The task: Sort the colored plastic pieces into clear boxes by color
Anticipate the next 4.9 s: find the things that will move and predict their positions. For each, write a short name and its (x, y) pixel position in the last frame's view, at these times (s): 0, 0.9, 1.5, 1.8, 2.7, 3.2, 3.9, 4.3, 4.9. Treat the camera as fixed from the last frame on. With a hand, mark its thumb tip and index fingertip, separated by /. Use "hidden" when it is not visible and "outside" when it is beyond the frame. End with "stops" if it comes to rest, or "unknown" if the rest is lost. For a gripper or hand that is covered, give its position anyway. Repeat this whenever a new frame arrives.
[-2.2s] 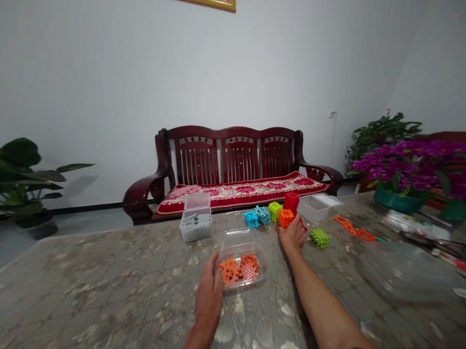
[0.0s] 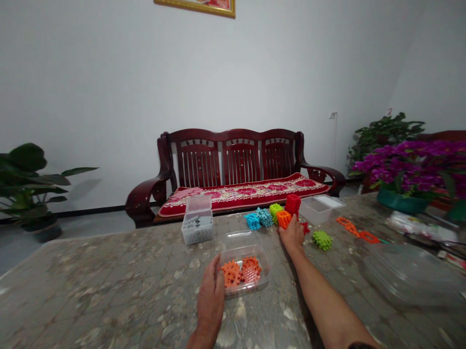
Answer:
stack of orange plastic pieces: (284, 219) (282, 227) (283, 237) (290, 256) (299, 308) stops
right hand: (283, 227)/(295, 215) (283, 233)/(294, 220) (286, 244)/(292, 228) (291, 262)/(295, 241) (284, 238)/(282, 227) (272, 238)/(271, 232) (266, 238)/(258, 232) (271, 253)/(263, 252) (269, 267)/(267, 254)

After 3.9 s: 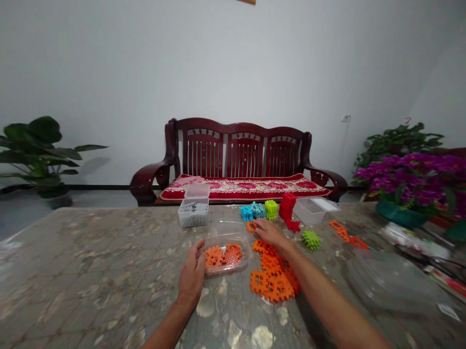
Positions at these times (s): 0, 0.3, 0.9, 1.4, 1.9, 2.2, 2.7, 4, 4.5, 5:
orange plastic frame piece: hidden hidden (255, 250) (255, 250) (243, 249) (238, 256) (238, 256) hidden hidden hidden
orange plastic frame piece: hidden hidden hidden hidden hidden (262, 255) (262, 253) (266, 251) (240, 249) (237, 256)
left hand: (202, 251)/(204, 242) (201, 250)/(203, 242) (202, 251)/(203, 242) (225, 275)/(217, 238) (230, 273)/(217, 239) (230, 270)/(215, 238) (225, 274)/(214, 238) (224, 276)/(210, 238) stops
right hand: (257, 231)/(250, 225) (260, 245)/(252, 243) (255, 257)/(256, 245) (254, 247)/(256, 238) (248, 259)/(237, 232) (266, 248)/(256, 236) (267, 264)/(256, 244) (266, 258)/(263, 241) (245, 259)/(234, 235) (272, 254)/(274, 239)

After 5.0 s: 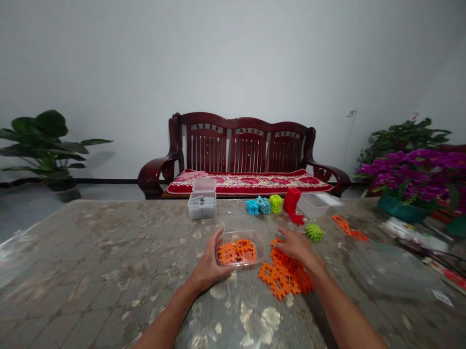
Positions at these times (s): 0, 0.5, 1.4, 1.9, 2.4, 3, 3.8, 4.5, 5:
orange plastic frame piece: (277, 242) (274, 229) hidden hidden hidden hidden hidden hidden hidden
orange square plastic tile: (267, 272) (267, 272) (267, 271) (263, 241) (247, 252) hidden hidden hidden hidden
orange square plastic tile: hidden hidden hidden (280, 284) (280, 284) (278, 285) (239, 246) hidden hidden
right hand: (277, 244)/(278, 231) (272, 237)/(270, 221) (265, 286)/(266, 261) (264, 250)/(258, 228) (263, 244)/(256, 239) (291, 294)/(268, 281) (241, 249)/(230, 237) (277, 257)/(273, 242) (280, 253)/(277, 248)

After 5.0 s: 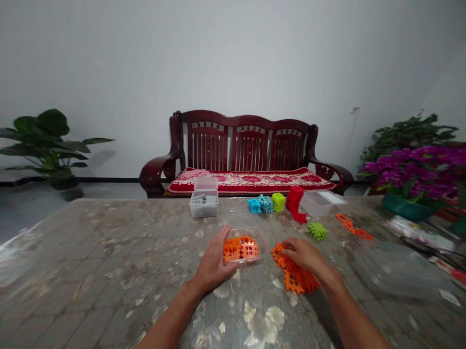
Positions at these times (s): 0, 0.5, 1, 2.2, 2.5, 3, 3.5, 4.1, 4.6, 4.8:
small orange plastic piece: (282, 248) (283, 247) (252, 236) hidden hidden hidden hidden hidden hidden hidden
orange lattice plastic piece: hidden hidden hidden (278, 253) (278, 252) (275, 253) (255, 238) (243, 241) hidden hidden
right hand: (283, 252)/(280, 247) (285, 255)/(283, 242) (258, 246)/(250, 229) (281, 254)/(277, 241) (281, 263)/(274, 249) (277, 260)/(272, 249) (261, 244)/(251, 230) (251, 241)/(244, 241) (273, 248)/(264, 231) (272, 249)/(265, 236)

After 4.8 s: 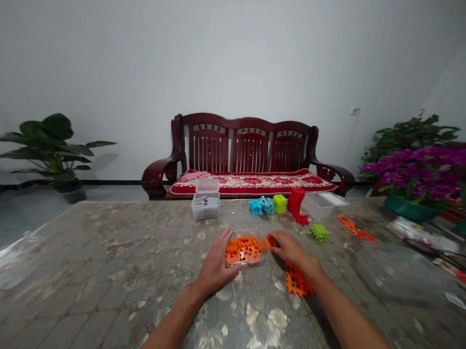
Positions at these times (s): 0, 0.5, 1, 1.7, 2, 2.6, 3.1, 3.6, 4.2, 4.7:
solid orange plastic tile: (268, 242) (266, 235) (254, 245) hidden hidden hidden hidden hidden hidden hidden
small orange plastic piece: hidden hidden hidden (293, 260) (290, 258) (282, 252) (281, 235) (248, 246) hidden hidden
right hand: (273, 251)/(267, 237) (271, 233)/(267, 242) (264, 241)/(254, 236) (292, 248)/(285, 242) (294, 266)/(286, 253) (287, 259)/(278, 242) (281, 244)/(276, 223) (252, 253)/(242, 250) (304, 251)/(292, 239) (306, 260)/(297, 246)

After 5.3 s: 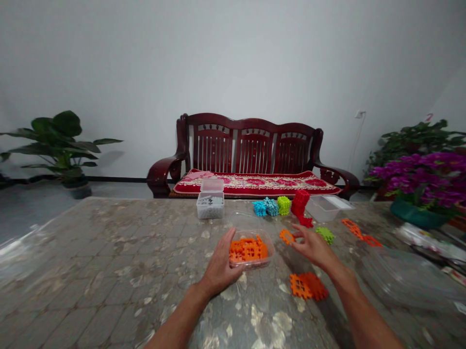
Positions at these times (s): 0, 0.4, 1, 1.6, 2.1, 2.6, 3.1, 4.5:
orange toothed plastic tile: (287, 237) (240, 238) (239, 247) hidden hidden hidden hidden hidden
orange square plastic tile: (300, 285) (300, 285) (300, 285) (300, 285) (299, 282) (248, 245) (239, 250) hidden
orange square plastic tile: hidden hidden hidden (319, 288) (319, 288) (319, 288) (319, 288) (312, 280)
right hand: (292, 243)/(288, 226) (248, 245)/(239, 230) (243, 245)/(239, 245) (301, 258)/(291, 248) (309, 298)/(291, 271) (256, 255)/(245, 238) (248, 254)/(236, 249) (317, 290)/(305, 260)

